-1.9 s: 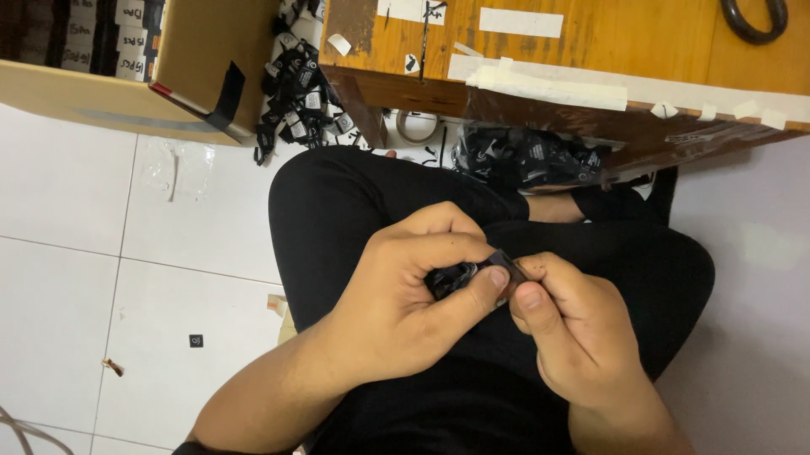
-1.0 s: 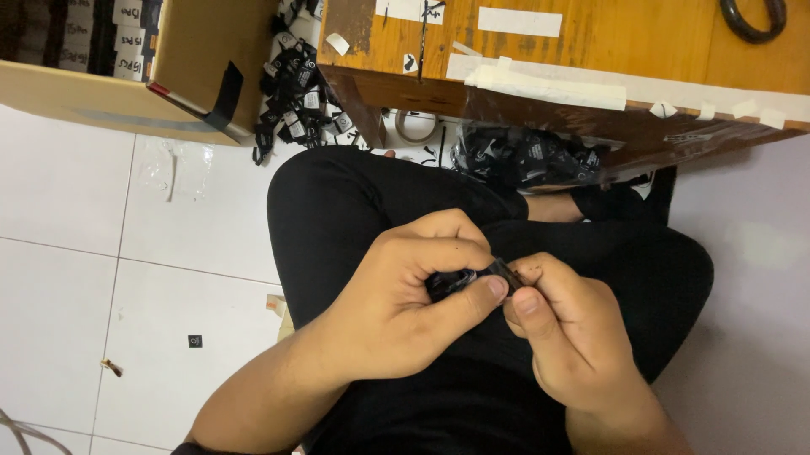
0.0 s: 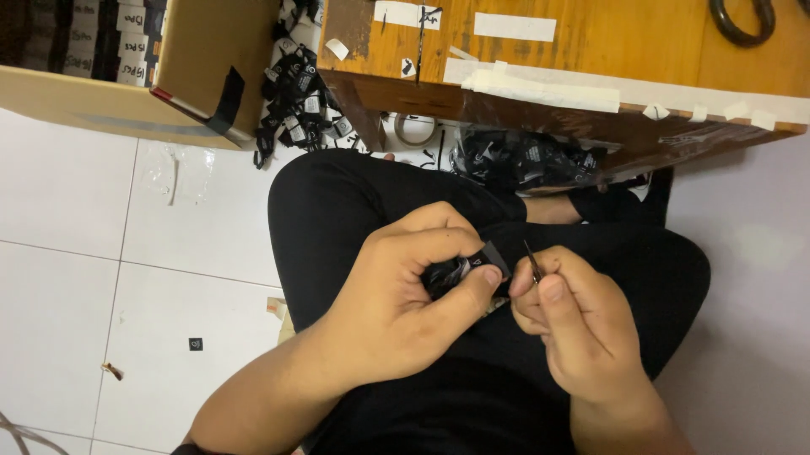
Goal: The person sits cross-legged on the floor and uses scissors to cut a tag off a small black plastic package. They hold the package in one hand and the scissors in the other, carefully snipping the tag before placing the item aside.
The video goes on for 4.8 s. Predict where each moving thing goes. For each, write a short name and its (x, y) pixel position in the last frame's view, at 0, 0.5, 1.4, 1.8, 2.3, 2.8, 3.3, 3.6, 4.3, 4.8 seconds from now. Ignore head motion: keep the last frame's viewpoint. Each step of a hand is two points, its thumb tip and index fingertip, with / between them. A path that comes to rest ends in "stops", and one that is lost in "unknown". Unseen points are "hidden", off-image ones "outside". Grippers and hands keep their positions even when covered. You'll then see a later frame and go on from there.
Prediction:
black printed fabric label: (471, 265) (476, 259) (472, 258) (493, 261) (501, 260) (502, 246) (506, 245) (510, 248) (530, 244) (514, 246)
small black thread snips: (535, 268) (570, 270) (589, 248) (569, 264) (586, 275) (583, 265) (593, 258) (590, 251) (600, 234) (585, 243)
left hand: (496, 269)/(500, 281) (500, 266)/(500, 266) (474, 272)/(485, 263) (469, 272)/(488, 291) (492, 289)/(498, 295) (505, 262)/(497, 223) (504, 254)/(499, 225) (502, 253)/(498, 238) (513, 271)/(515, 259) (517, 254)/(505, 236)
right hand: (548, 279)/(512, 294) (525, 283)/(522, 264) (562, 256)/(537, 225) (514, 279)/(516, 265) (521, 273)/(528, 261) (522, 260)/(527, 251) (546, 259)/(536, 248) (543, 255)/(530, 251) (561, 237)/(547, 240) (545, 252)/(532, 245)

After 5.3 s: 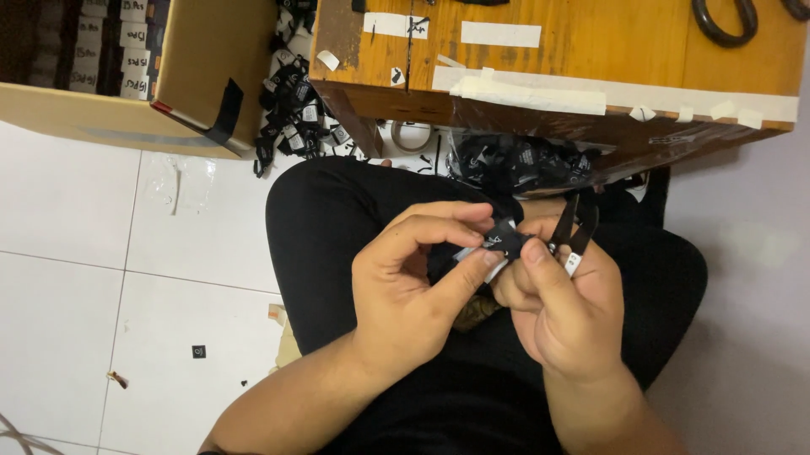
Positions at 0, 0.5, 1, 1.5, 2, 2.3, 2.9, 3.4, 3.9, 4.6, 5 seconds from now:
black printed fabric label: (499, 243) (506, 239) (455, 256) (453, 271) (452, 275) (452, 275) (452, 275) (453, 281) stops
small black thread snips: (572, 235) (576, 223) (541, 279) (521, 289) (514, 285) (513, 285) (522, 275) (512, 284) (508, 281) stops
left hand: (496, 253)/(480, 243) (508, 259)/(509, 248) (479, 254)/(478, 249) (491, 271)/(495, 274) (489, 276)/(493, 267) (490, 274)/(494, 270) (489, 273)/(492, 268) (495, 275)/(500, 277) stops
right hand: (533, 246)/(510, 243) (540, 235)/(514, 232) (565, 277)/(504, 288) (534, 295)/(497, 314) (528, 294)/(511, 324) (524, 295)/(506, 319) (537, 285)/(496, 299) (525, 297)/(504, 316) (520, 294)/(501, 314) (516, 294)/(497, 308) (512, 293)/(496, 310)

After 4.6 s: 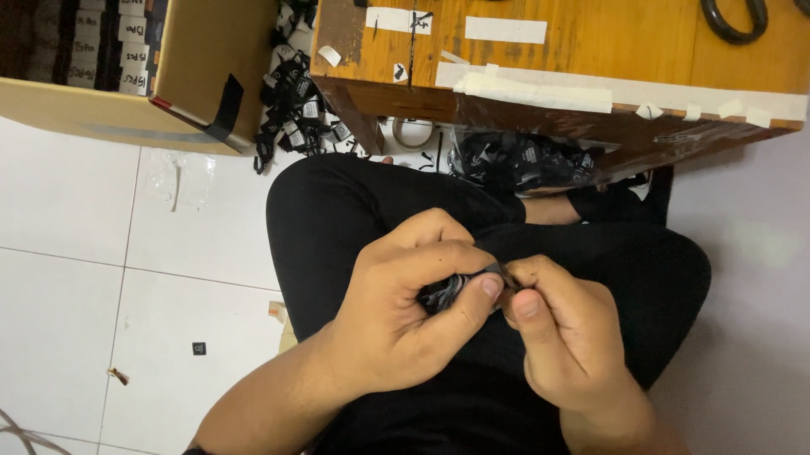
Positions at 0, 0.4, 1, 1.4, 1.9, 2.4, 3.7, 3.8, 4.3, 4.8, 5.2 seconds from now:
black printed fabric label: (452, 287) (452, 286) (454, 288) (452, 285) (453, 286) (464, 289) (462, 267) (462, 269) (463, 268) (447, 253) (449, 259)
small black thread snips: (511, 283) (508, 283) (508, 283) (527, 268) (557, 253) (565, 267) (560, 269) (560, 270) (576, 252) (519, 269) (507, 274)
left hand: (495, 279)/(505, 282) (496, 279)/(502, 277) (497, 281)/(503, 283) (496, 280)/(502, 283) (486, 279)/(502, 276) (489, 294)/(506, 293) (482, 268)/(478, 269) (484, 272)/(477, 273) (491, 272)/(483, 272) (477, 253)/(477, 260) (483, 259)/(486, 270)
right hand: (521, 296)/(500, 309) (516, 295)/(500, 311) (517, 295)/(500, 315) (544, 276)/(507, 300) (537, 267)/(505, 264) (508, 281)/(507, 274) (509, 275)/(505, 272) (506, 278)/(506, 275) (524, 263)/(517, 260) (538, 273)/(491, 284) (520, 286)/(492, 291)

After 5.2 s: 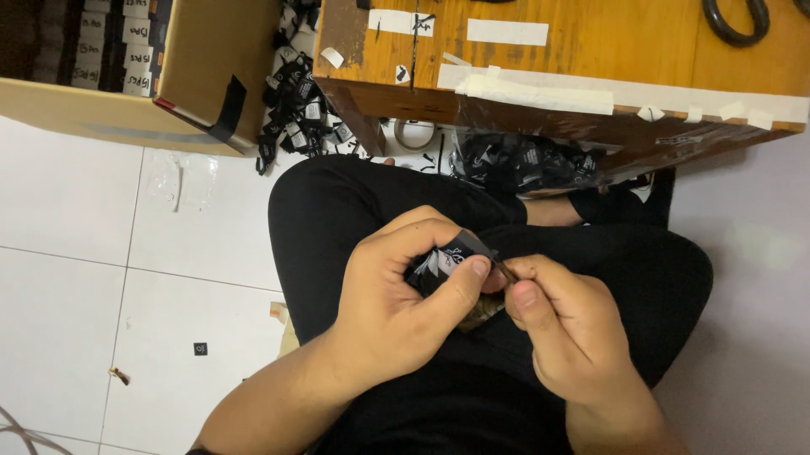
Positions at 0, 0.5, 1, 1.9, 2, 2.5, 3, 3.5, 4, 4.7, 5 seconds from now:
black printed fabric label: (449, 259) (447, 259) (448, 259) (455, 267) (455, 267) (454, 268) (454, 273) (454, 274) (453, 276) (455, 278) (458, 281)
left hand: (483, 259)/(486, 270) (485, 259)/(488, 266) (484, 257)/(490, 268) (491, 264)/(495, 269) (492, 265)/(495, 268) (488, 264)/(499, 271) (493, 268)/(499, 279) (490, 268)/(496, 287) (491, 271)/(496, 289) (493, 273)/(499, 292) (498, 275)/(504, 295)
right hand: (520, 287)/(493, 291) (518, 284)/(494, 295) (513, 282)/(487, 291) (519, 283)/(497, 299) (519, 282)/(498, 297) (529, 280)/(493, 288) (520, 287)/(495, 299) (521, 287)/(496, 301) (528, 288)/(501, 302) (530, 289)/(499, 303) (522, 290)/(503, 312)

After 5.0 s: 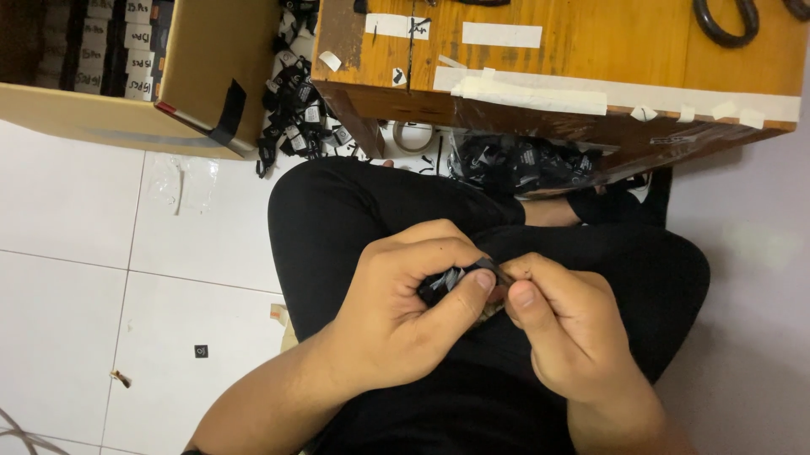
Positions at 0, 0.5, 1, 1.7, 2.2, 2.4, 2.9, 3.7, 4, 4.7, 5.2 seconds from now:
black printed fabric label: (453, 277) (452, 279) (451, 278) (451, 277) (447, 265) (449, 260) (469, 260) (488, 263) (483, 277) (468, 282) (462, 269)
small black thread snips: (506, 278) (507, 281) (506, 279) (503, 279) (527, 268) (540, 274) (512, 263) (536, 257) (547, 261) (533, 285) (505, 293)
left hand: (492, 271)/(498, 290) (491, 272)/(502, 292) (490, 270)/(500, 293) (489, 270)/(496, 298) (479, 259)/(493, 269) (473, 260)/(486, 201) (469, 254)/(486, 230) (457, 276)/(472, 231) (453, 276)/(474, 250) (461, 275)/(463, 245) (469, 266)/(441, 211)
right hand: (517, 286)/(499, 309) (518, 286)/(497, 311) (519, 284)/(497, 311) (513, 286)/(494, 308) (541, 271)/(505, 292) (505, 300)/(496, 233) (475, 270)/(479, 257) (509, 269)/(520, 285) (518, 272)/(507, 262) (494, 301)/(494, 287) (473, 311)/(477, 303)

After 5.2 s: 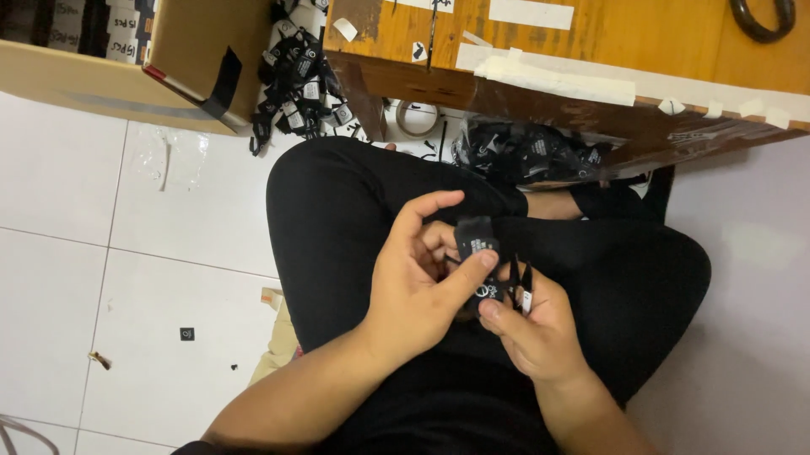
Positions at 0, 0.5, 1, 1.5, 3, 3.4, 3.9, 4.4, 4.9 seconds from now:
black printed fabric label: (480, 259) (503, 255) (515, 261) (515, 263) (497, 273) (487, 261) (507, 262) (512, 258) (502, 251)
small black thread snips: (520, 286) (539, 282) (557, 273) (552, 278) (567, 285) (561, 292) (566, 286) (559, 273) (552, 267)
left hand: (491, 257)/(463, 197) (496, 287)/(482, 248) (504, 294)/(496, 243) (501, 294)/(493, 246) (480, 266)/(485, 258) (465, 249)/(473, 254) (490, 276)/(500, 276) (503, 283)/(494, 278) (497, 268)/(494, 259)
right hand: (486, 303)/(490, 294) (500, 296)/(505, 286) (506, 288)/(519, 273) (507, 286)/(517, 287) (521, 285)/(519, 281) (513, 285)/(513, 282) (515, 279)/(518, 275) (518, 264)/(517, 266) (566, 283)/(531, 269)

